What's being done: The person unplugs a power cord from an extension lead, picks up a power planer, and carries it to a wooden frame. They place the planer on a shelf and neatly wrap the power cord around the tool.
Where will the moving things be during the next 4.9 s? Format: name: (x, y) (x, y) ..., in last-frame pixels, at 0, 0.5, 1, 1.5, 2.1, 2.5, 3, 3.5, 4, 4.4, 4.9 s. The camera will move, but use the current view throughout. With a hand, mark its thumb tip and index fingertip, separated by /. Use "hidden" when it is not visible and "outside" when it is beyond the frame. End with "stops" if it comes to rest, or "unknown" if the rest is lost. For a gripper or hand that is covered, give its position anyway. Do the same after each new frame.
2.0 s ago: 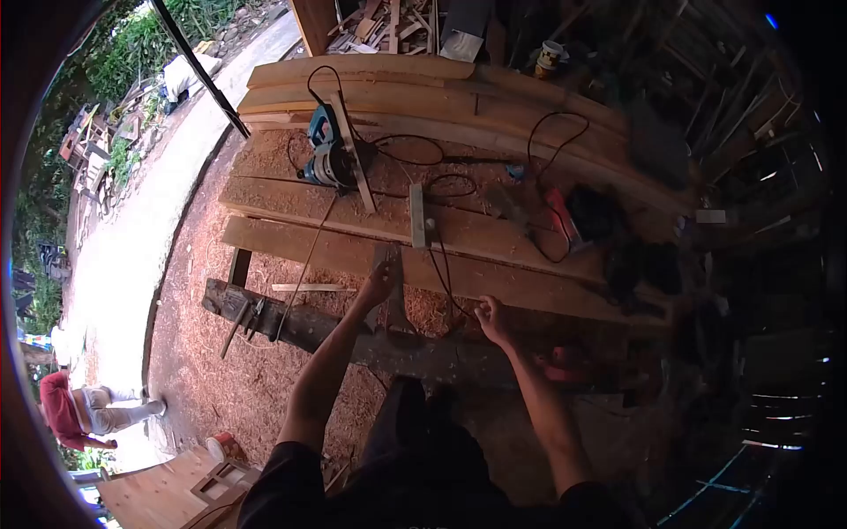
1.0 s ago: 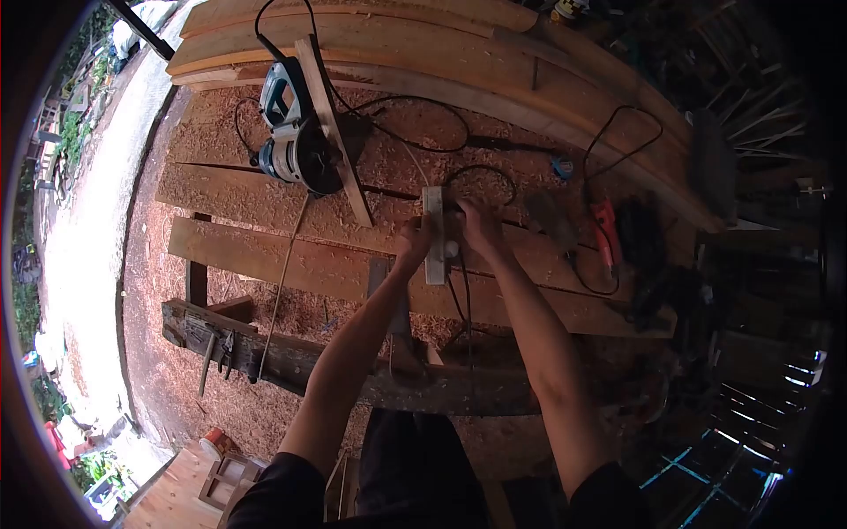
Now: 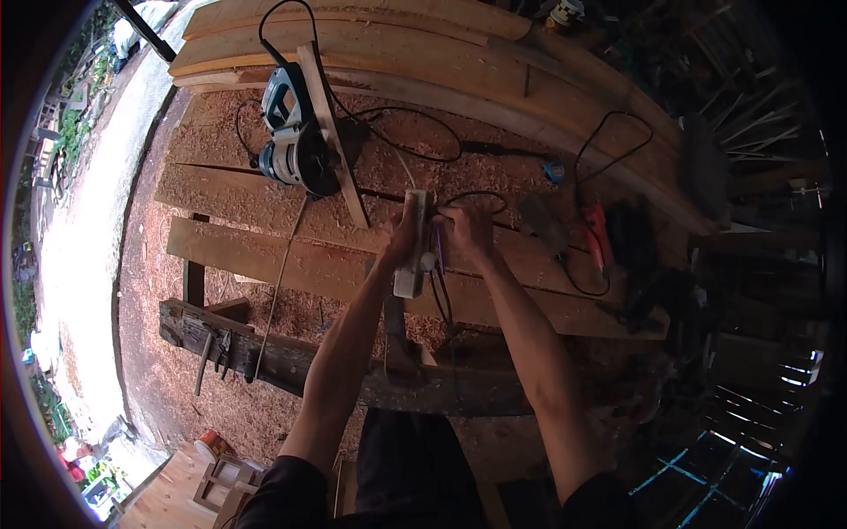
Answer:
black power cord with plug: (466, 198) (466, 199) (485, 243) (494, 251) (536, 324) (541, 421) (557, 469) (585, 479) (583, 497) (582, 506) (576, 495)
left hand: (410, 195)/(422, 220) (414, 197)/(423, 220) (417, 199)/(410, 219) (412, 226)/(399, 222) (493, 349)/(490, 335) (534, 461)/(553, 448) (529, 489)/(532, 483) (503, 455)/(507, 451) (574, 528)/(585, 523) outside (546, 506)/(550, 499)
right hand: (435, 216)/(439, 213) (442, 222)/(442, 215) (515, 236)/(515, 228) (543, 261)/(543, 246) (590, 364)/(591, 348) (574, 448)/(579, 435) (603, 491)/(602, 485) (652, 521)/(653, 516) (615, 517)/(618, 510) (607, 516)/(610, 506) (638, 510)/(638, 508)

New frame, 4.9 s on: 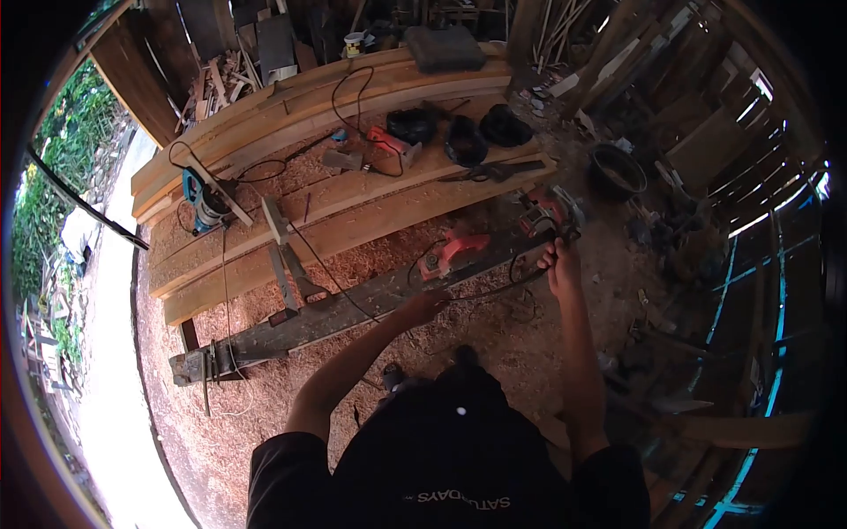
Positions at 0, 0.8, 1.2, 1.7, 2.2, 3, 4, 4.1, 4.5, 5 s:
red electric planer: (454, 254) (454, 254) (454, 254) (454, 254) (454, 254) (454, 254) (457, 256) (460, 247) (482, 223) (501, 214)
black power cord with plug: (496, 290) (507, 336) (527, 345) (523, 342) (497, 324) (442, 264) (450, 263) (454, 261) (459, 260) (470, 259)
left hand: (449, 304)/(452, 299) (416, 286)/(422, 281) (468, 279)/(475, 273) (483, 310)/(485, 306) (466, 316)/(467, 307) (449, 277)/(446, 275) (457, 280)/(457, 281) (463, 285)/(462, 285) (481, 304)/(478, 292) (438, 263)/(439, 259)
right hand: (560, 237)/(557, 236) (545, 256)/(543, 262) (523, 257)/(520, 266) (520, 278)/(525, 278) (492, 288)/(494, 282) (481, 253)/(479, 248) (475, 256)/(472, 250) (481, 248)/(476, 241) (515, 225)/(516, 222) (553, 217)/(557, 214)

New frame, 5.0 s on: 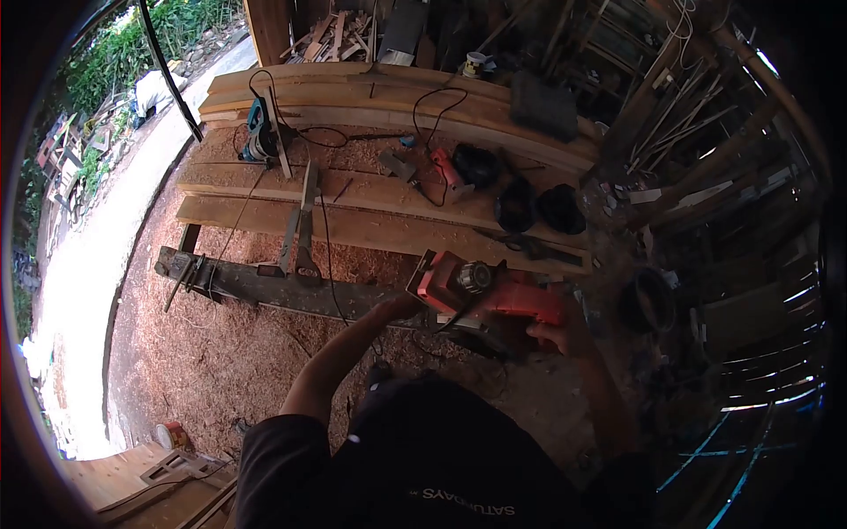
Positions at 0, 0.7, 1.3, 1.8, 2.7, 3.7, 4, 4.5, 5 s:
red electric planer: (487, 296) (484, 332) (483, 289) (498, 265) (499, 302) (493, 296) (496, 273) (499, 271) (503, 273)
black power cord with plug: (457, 317) (473, 281) (465, 265) (434, 282) (439, 251) (476, 264) (490, 245) (464, 296) (474, 276)
left hand: (426, 305)/(429, 302) (469, 256)/(464, 252) (461, 273)/(463, 254) (394, 316)/(398, 311) (431, 228)/(434, 226) (484, 245)/(471, 233) (486, 251)/(483, 246) (431, 362)/(435, 350) (424, 314)/(429, 312)
right hand: (531, 328)/(538, 327) (521, 352)/(522, 340) (493, 307)/(499, 286) (520, 282)/(522, 287) (542, 331)/(547, 320) (503, 314)/(517, 293) (508, 290)/(517, 279) (514, 276)/(516, 284) (536, 295)/(538, 299)

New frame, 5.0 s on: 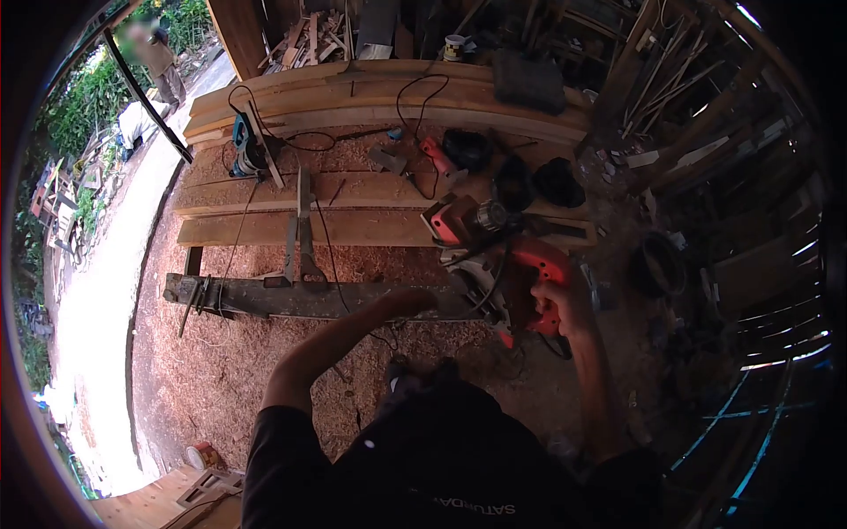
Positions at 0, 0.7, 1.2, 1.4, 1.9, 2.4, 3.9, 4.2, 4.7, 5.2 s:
red electric planer: (503, 262) (494, 303) (482, 301) (492, 287) (493, 273) (478, 278) (483, 367) (524, 400) (604, 442) (658, 428)
black power cord with plug: (476, 264) (472, 242) (491, 268) (486, 272) (479, 256) (467, 279) (472, 349) (517, 384) (602, 429) (657, 415)
left hand: (431, 308)/(436, 306) (456, 186)/(461, 183) (515, 193)/(524, 193) (485, 218)/(493, 212) (486, 293)/(485, 270) (458, 303)/(470, 289) (475, 311)/(481, 329) (523, 352)/(515, 364) (605, 397)/(589, 400) (658, 386)/(644, 396)
right hand: (536, 284)/(539, 287) (537, 332)/(541, 328) (512, 326)/(516, 322) (516, 312)/(517, 300) (509, 294)/(509, 264) (479, 297)/(495, 279) (489, 395)/(507, 375) (531, 428)/(551, 413) (615, 462)/(629, 456) (673, 445)/(682, 438)

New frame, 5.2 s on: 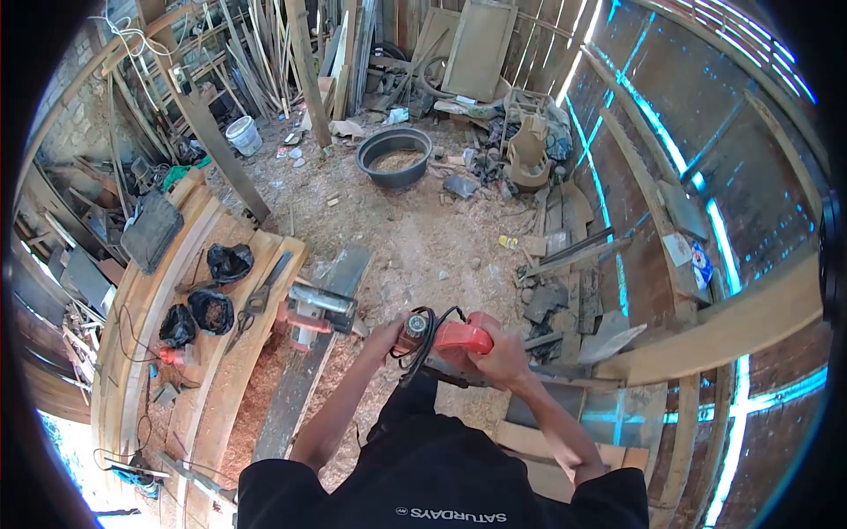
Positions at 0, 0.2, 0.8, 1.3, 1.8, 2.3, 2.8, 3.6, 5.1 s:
red electric planer: (446, 344) (447, 290) (421, 182) (396, 117) (354, 100) (311, 87) (272, 78) (248, 66) (191, 81)
black power cord with plug: (426, 341) (427, 286) (403, 183) (384, 120) (345, 105) (302, 91) (264, 82) (243, 69) (188, 84)
left hand: (404, 312)/(413, 327) (407, 267)/(414, 284) (385, 176)/(394, 190) (366, 121)/(374, 132) (329, 113)/(337, 116) (291, 99)/(297, 104) (255, 90)/(260, 92) (242, 77)/(238, 72) (187, 91)/(184, 89)
right hand: (472, 348)/(476, 326) (469, 289)/(470, 267) (438, 169)/(435, 156) (409, 106)/(404, 100) (363, 87)/(359, 83) (317, 73)/(313, 70) (277, 68)/(275, 64) (252, 60)/(252, 58) (194, 74)/(193, 73)

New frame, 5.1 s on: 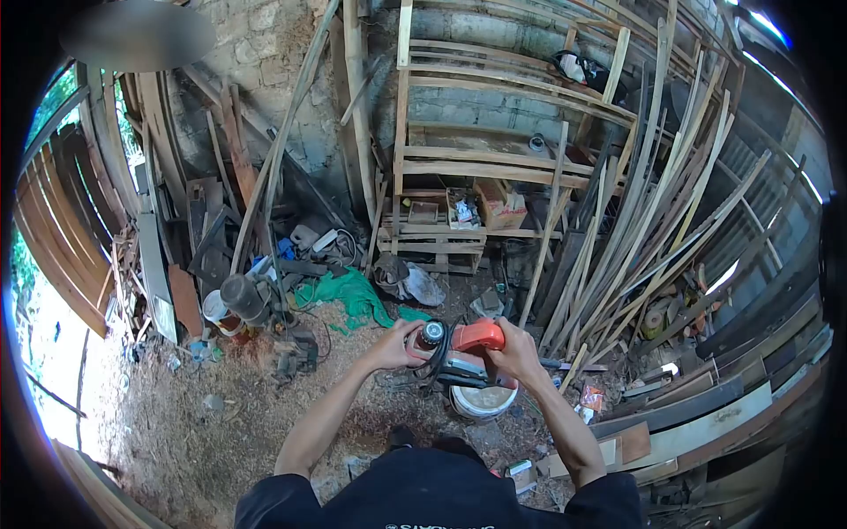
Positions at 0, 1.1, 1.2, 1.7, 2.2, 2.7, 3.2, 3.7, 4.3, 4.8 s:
red electric planer: (459, 349) (463, 199) (464, 189) (459, 146) (459, 132) (453, 122) (436, 114) (426, 117) (424, 126) (424, 127)
black power cord with plug: (439, 348) (452, 196) (452, 187) (448, 144) (450, 132) (448, 125) (438, 120) (433, 123) (435, 134) (434, 135)
left hand: (421, 364)/(422, 322) (436, 209)/(442, 188) (436, 201)/(442, 179) (436, 155)/(443, 138) (439, 141)/(438, 126) (444, 133)/(432, 120) (434, 128)/(418, 119) (432, 125)/(415, 123) (431, 134)/(414, 127) (430, 135)/(414, 119)
right hand: (491, 344)/(493, 328) (485, 192)/(489, 183) (482, 181)/(487, 173) (477, 141)/(481, 133) (475, 125)/(479, 119) (466, 114)/(463, 106) (440, 99)/(439, 92) (434, 103)/(433, 95) (429, 111)/(433, 109) (426, 105)/(425, 107)

